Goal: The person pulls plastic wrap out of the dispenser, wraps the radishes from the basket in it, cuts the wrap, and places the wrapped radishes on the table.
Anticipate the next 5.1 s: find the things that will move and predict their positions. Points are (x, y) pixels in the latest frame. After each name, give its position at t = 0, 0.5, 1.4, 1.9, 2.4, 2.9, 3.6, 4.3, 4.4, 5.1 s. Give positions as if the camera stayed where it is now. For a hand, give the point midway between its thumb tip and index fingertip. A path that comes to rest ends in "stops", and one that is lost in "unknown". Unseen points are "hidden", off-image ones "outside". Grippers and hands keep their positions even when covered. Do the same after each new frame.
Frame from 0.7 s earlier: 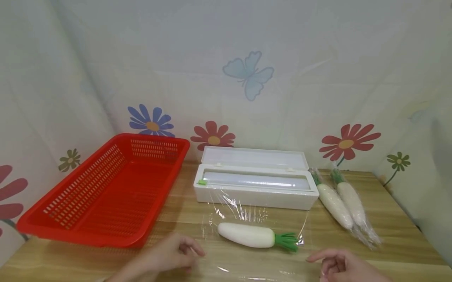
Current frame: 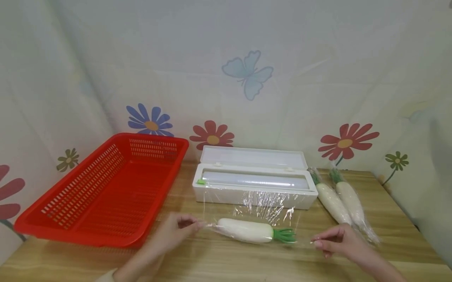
white radish with green leaves: (252, 232) (252, 225) (252, 225) (252, 226) (251, 225) (250, 223) (229, 228) stops
sheet of clear plastic wrap: (254, 225) (254, 217) (254, 214) (253, 213) (252, 213) (252, 213) (250, 212) (237, 213) (234, 213) (231, 213)
left hand: (200, 223) (204, 198) (205, 192) (207, 187) (209, 189) (205, 189) (194, 181) (203, 185) (203, 184) (195, 183)
right hand: (307, 238) (299, 205) (298, 203) (291, 199) (291, 199) (295, 199) (273, 182) (209, 175) (204, 175) (197, 179)

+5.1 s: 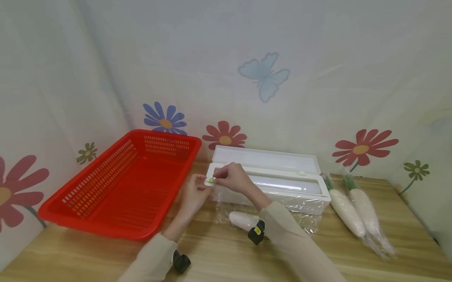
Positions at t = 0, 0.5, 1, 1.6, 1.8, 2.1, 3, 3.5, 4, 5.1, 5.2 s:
white radish with green leaves: (246, 222) (246, 222) (246, 222) (246, 222) (246, 222) (246, 222) (246, 222) (246, 222) (246, 222) (246, 222) (266, 232)
sheet of clear plastic wrap: (246, 211) (246, 211) (246, 211) (246, 211) (246, 211) (246, 211) (246, 211) (246, 211) (246, 211) (269, 220) (268, 224)
green slide cutter: (211, 181) (211, 181) (223, 183) (226, 184) (228, 184) (229, 185) (317, 195) (324, 195) stops
left hand: (207, 182) (206, 178) (209, 177) (211, 175) (211, 175) (213, 175) (211, 174) (211, 174) (210, 176) (223, 201) (222, 203)
right hand: (209, 178) (209, 180) (219, 182) (224, 183) (225, 183) (229, 184) (310, 194) (319, 195) (321, 194) (304, 214) (304, 216)

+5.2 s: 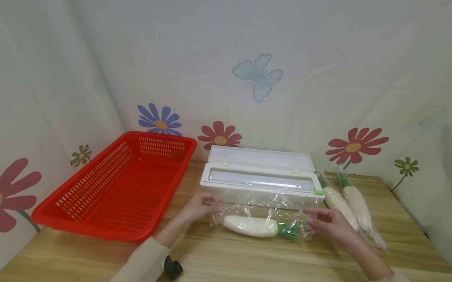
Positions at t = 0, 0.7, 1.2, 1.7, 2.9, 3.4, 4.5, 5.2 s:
sheet of clear plastic wrap: (261, 219) (257, 230) (258, 230) (257, 228) (255, 229) stops
left hand: (217, 203) (207, 214) (206, 211) (211, 213) (208, 216) (207, 214) (210, 224) (210, 221)
right hand: (299, 213) (300, 223) (306, 217) (295, 218) (293, 226) (294, 223) (291, 231) (292, 227)

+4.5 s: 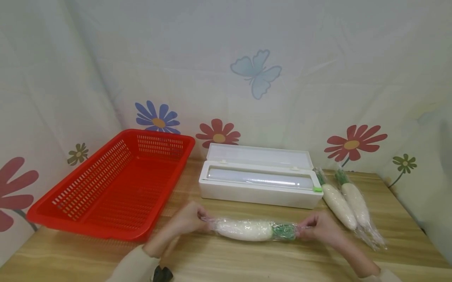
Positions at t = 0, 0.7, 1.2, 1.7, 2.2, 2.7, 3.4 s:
white radish with green leaves: (252, 230) (253, 230) (253, 230) (254, 229) (252, 229) (252, 228) (333, 190)
sheet of clear plastic wrap: (254, 230) (254, 229) (253, 229) (254, 228) (252, 227) (251, 226) (332, 189)
left hand: (208, 222) (209, 219) (209, 215) (200, 179) (204, 173) stops
right hand: (290, 229) (291, 225) (292, 222) (276, 214) (247, 225) (247, 226) (324, 185)

